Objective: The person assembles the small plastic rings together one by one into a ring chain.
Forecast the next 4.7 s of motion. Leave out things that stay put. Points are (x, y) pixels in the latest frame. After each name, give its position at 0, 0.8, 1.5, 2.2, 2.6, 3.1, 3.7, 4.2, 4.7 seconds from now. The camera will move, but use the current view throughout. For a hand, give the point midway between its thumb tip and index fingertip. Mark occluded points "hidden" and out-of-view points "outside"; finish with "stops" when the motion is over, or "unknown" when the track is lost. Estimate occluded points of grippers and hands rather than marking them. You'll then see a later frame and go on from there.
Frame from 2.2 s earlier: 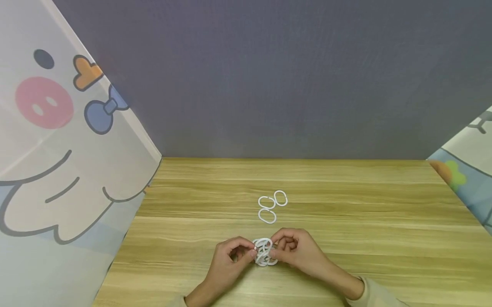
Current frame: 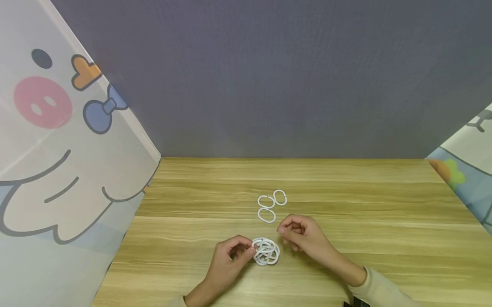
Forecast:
white plastic ring: (266, 215) (266, 215) (266, 216) (267, 215) (267, 215) (272, 220) (275, 223) (277, 225) (278, 220)
right hand: (280, 237) (280, 223) (277, 221) (277, 219) (278, 221) (280, 221) (279, 221) (279, 222) (280, 217)

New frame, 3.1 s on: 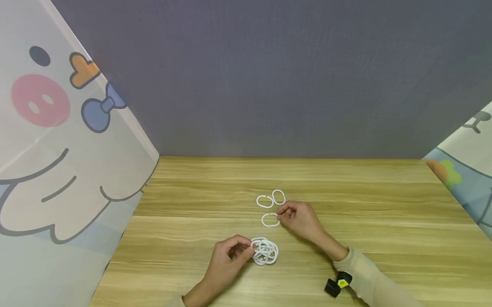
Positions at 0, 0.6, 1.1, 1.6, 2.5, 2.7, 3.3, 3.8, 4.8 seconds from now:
white plastic ring: (271, 220) (274, 223) (275, 224) (276, 220) (277, 213) (275, 215) (275, 215) (279, 219) (275, 240)
right hand: (279, 221) (278, 220) (277, 222) (278, 217) (278, 210) (278, 212) (278, 211) (280, 212) (273, 233)

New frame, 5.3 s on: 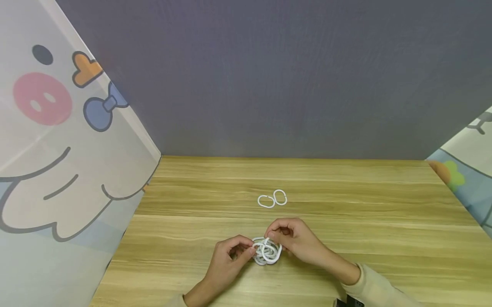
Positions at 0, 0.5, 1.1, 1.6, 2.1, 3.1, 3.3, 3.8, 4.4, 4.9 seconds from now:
white plastic ring: (271, 249) (274, 250) (276, 244) (277, 236) (278, 233) (269, 240) (265, 241) (264, 246) (263, 243) hidden
right hand: (268, 242) (268, 244) (273, 237) (281, 235) (285, 235) (278, 245) (276, 249) (273, 256) (275, 249) (284, 226)

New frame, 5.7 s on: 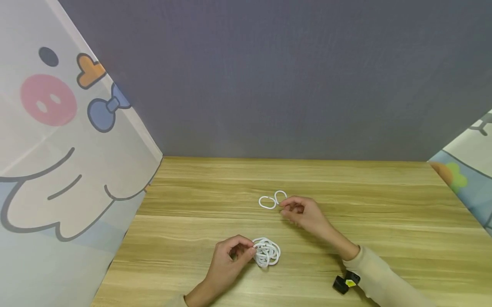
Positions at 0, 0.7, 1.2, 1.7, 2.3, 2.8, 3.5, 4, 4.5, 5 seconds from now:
white plastic ring: (268, 202) (267, 202) (267, 202) (270, 210) (272, 212) (276, 209) (280, 211) (282, 212) (282, 217) (279, 225)
right hand: (282, 214) (274, 217) (275, 215) (276, 222) (277, 223) (280, 220) (287, 221) (289, 222) (290, 230) (288, 238)

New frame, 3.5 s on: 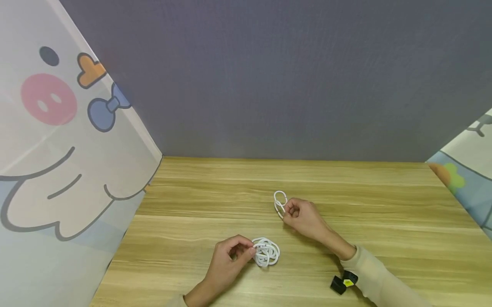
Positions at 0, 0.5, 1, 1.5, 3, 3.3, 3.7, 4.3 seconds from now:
white plastic ring: (280, 211) (281, 211) (281, 217) (278, 225) (274, 238) (275, 241) (280, 245) (277, 247)
right hand: (286, 220) (288, 222) (290, 229) (287, 238) (282, 251) (285, 251) (283, 244) (280, 246)

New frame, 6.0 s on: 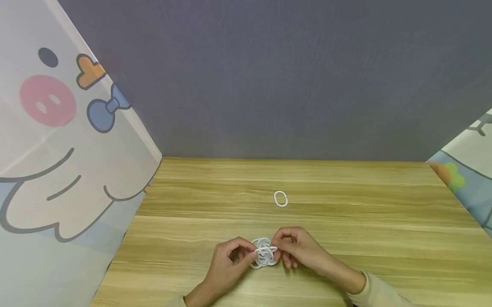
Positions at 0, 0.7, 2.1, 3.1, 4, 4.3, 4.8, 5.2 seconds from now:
white plastic ring: (281, 199) (281, 199) (281, 199) (279, 215) (290, 206) (289, 209) (288, 213) (284, 221)
right hand: (273, 252) (280, 229) (282, 218) (283, 227) (294, 216) (296, 218) (297, 224) (293, 232)

